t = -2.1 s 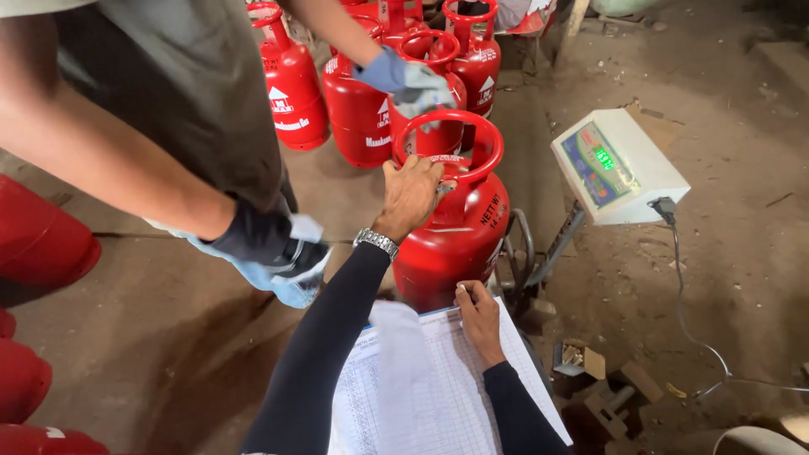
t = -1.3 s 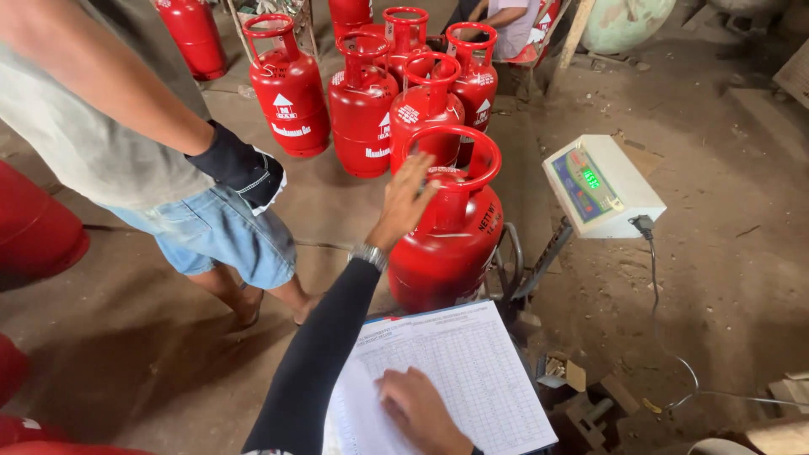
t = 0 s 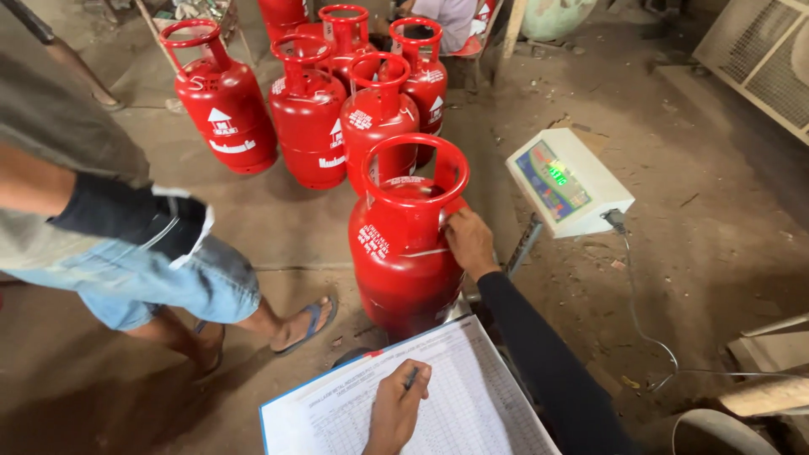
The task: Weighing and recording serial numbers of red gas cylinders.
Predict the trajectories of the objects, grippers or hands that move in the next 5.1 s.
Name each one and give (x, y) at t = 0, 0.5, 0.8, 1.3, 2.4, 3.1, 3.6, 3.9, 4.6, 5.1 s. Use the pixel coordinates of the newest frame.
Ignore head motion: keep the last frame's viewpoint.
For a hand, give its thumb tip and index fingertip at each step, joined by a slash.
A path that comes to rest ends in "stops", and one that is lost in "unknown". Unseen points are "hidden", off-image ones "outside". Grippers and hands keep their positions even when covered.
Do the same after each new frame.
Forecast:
blue folder with record sheets: (398, 411) (393, 453) (402, 438) (406, 434) (411, 438) (412, 430) (413, 430) (412, 431) (403, 427) (402, 429)
black pen: (411, 378) (399, 377) (405, 421) (449, 445) outside outside outside outside (458, 427) (401, 381)
small white chalk piece: (444, 306) (426, 299) hidden hidden hidden hidden hidden hidden hidden hidden
left hand: (426, 367)/(429, 382) (412, 368)/(421, 367) (395, 395)/(424, 387) (360, 430)/(356, 419) (435, 409)/(425, 367) (437, 404)/(424, 367) (438, 404)/(424, 368) (438, 404)/(424, 368) (457, 404)/(465, 406) (415, 383)/(424, 381)
right hand: (447, 230)/(446, 226) (426, 307)/(427, 301) (413, 426)/(407, 409) (443, 451)/(446, 440) outside/(492, 438) outside outside outside (455, 433)/(452, 409) (453, 383)/(452, 375)

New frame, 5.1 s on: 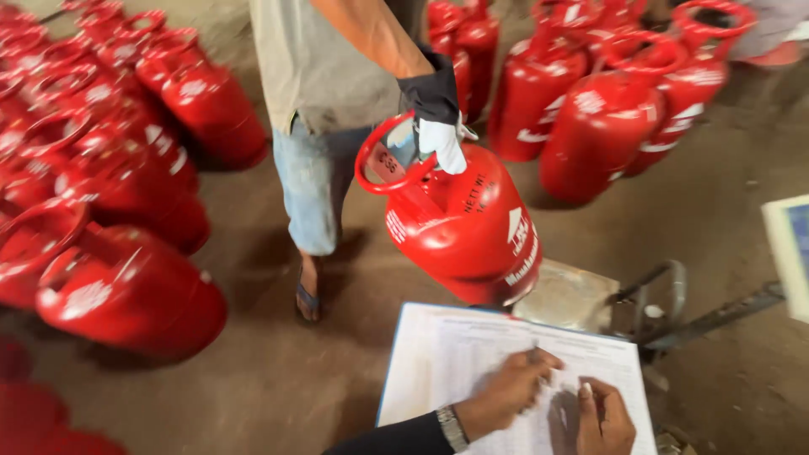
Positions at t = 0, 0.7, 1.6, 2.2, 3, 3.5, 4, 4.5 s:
blue folder with record sheets: (512, 392) (512, 394) (507, 392) (517, 377) (510, 370) (508, 380) (498, 396) (504, 402)
black pen: (535, 354) (585, 406) (575, 403) (517, 343) (522, 358) (523, 352) (524, 434) outside
left hand: (548, 364)/(557, 368) (632, 202)/(632, 188) (596, 194)/(602, 184) (537, 344)/(545, 356) (542, 359)/(546, 365) (543, 355)/(547, 365) (516, 378)/(551, 403) (545, 442)/(537, 403)
right hand: (582, 390)/(584, 383) (571, 392)/(571, 391) (565, 392)/(564, 383) (598, 394)/(595, 377) (669, 241)/(669, 232) (632, 275)/(637, 275) (532, 433)/(533, 419) outside

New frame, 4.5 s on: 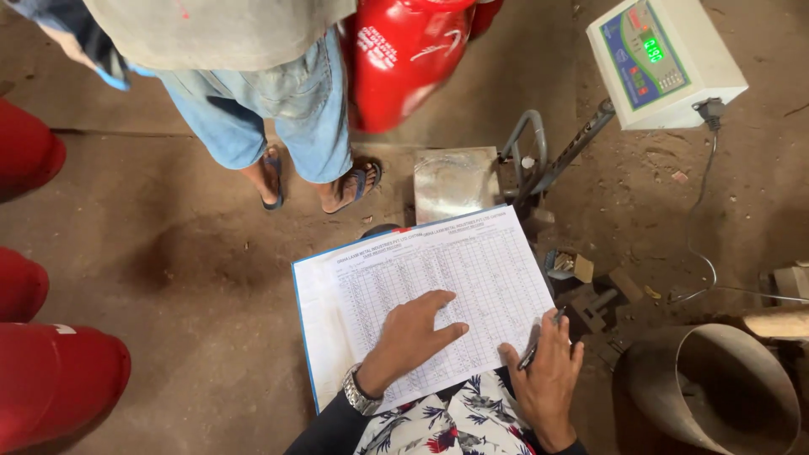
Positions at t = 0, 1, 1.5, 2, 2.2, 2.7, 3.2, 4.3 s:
black pen: (540, 341) (511, 345) (474, 332) (445, 319) (446, 319) (447, 318) (449, 316) (408, 300)
left hand: (465, 330)/(450, 299) (374, 293)/(345, 277) (356, 292)/(352, 267) (353, 296)/(349, 276) (352, 296)/(349, 276) (352, 297)/(349, 278) (353, 295)/(350, 277) (411, 275)/(424, 273)
right hand: (508, 344)/(547, 315) (496, 340)/(512, 311) (472, 335)/(448, 313) (426, 308)/(428, 309) (426, 306)/(428, 309) (429, 305)/(430, 310) (431, 303)/(432, 308) (416, 305)/(412, 275)

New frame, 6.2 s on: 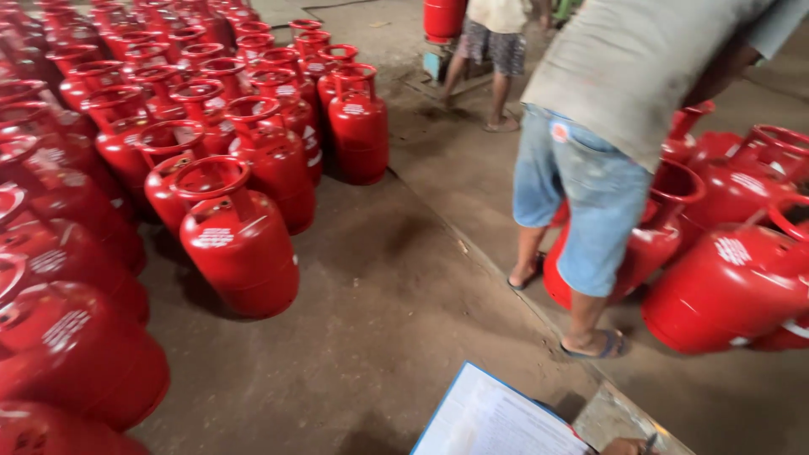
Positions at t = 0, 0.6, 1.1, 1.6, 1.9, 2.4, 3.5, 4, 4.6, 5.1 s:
blue folder with record sheets: (499, 423) (499, 423) (499, 423) (499, 423) (499, 423) (499, 423) (499, 423) (499, 423) (499, 423) outside
black pen: (648, 444) (649, 454) (651, 454) (650, 454) outside outside outside outside outside (724, 442)
left hand: (655, 449)/(652, 452) outside outside outside outside outside outside outside outside (766, 445)/(774, 438)

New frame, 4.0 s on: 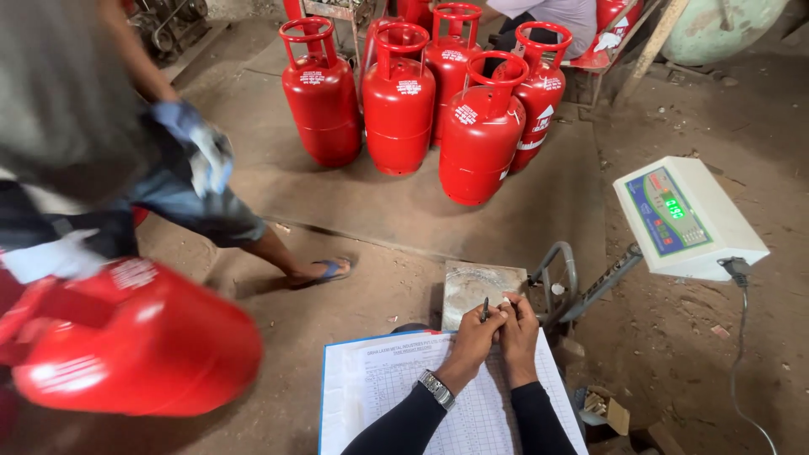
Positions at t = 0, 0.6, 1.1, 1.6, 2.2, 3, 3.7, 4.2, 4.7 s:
blue folder with record sheets: (445, 402) (445, 402) (456, 403) (465, 403) (460, 409) (452, 398) (462, 377) (455, 372) (452, 385)
black pen: (484, 310) (479, 308) (496, 281) hidden hidden (452, 342) (449, 346) (453, 345) (456, 345)
small white chalk piece: (506, 301) (519, 305) (519, 304) (518, 305) (514, 307) (505, 310) (552, 277) (554, 256) (556, 238)
left hand: (503, 313)/(502, 321) (494, 303)/(502, 317) (515, 265)/(518, 254) (514, 212)/(516, 181) (473, 228)/(478, 229) (470, 335)/(473, 353) stops
right hand: (504, 303)/(500, 297) (518, 310)/(515, 302) (518, 307)/(513, 301) (517, 307)/(510, 301) (512, 309)/(509, 298) (506, 313)/(500, 304) (553, 280)/(556, 270) (558, 226)/(558, 223) (556, 241)/(559, 239)

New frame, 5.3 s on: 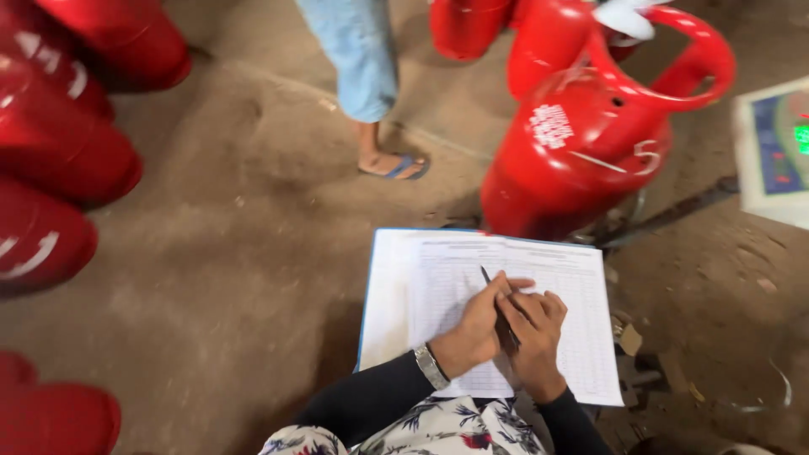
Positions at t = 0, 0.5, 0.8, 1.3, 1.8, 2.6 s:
black pen: (499, 307) (489, 362) (499, 360) (709, 446) (602, 375) (598, 371)
left hand: (499, 274)/(530, 286) (418, 294)/(412, 278) (415, 298)/(411, 280) (480, 308)/(483, 278) (548, 345)/(559, 300) (551, 344)/(561, 299)
right hand: (498, 317)/(500, 294) (454, 388)/(474, 342) (468, 373)/(485, 343) (699, 432)/(707, 414) (584, 349)/(585, 341) (579, 347)/(579, 350)

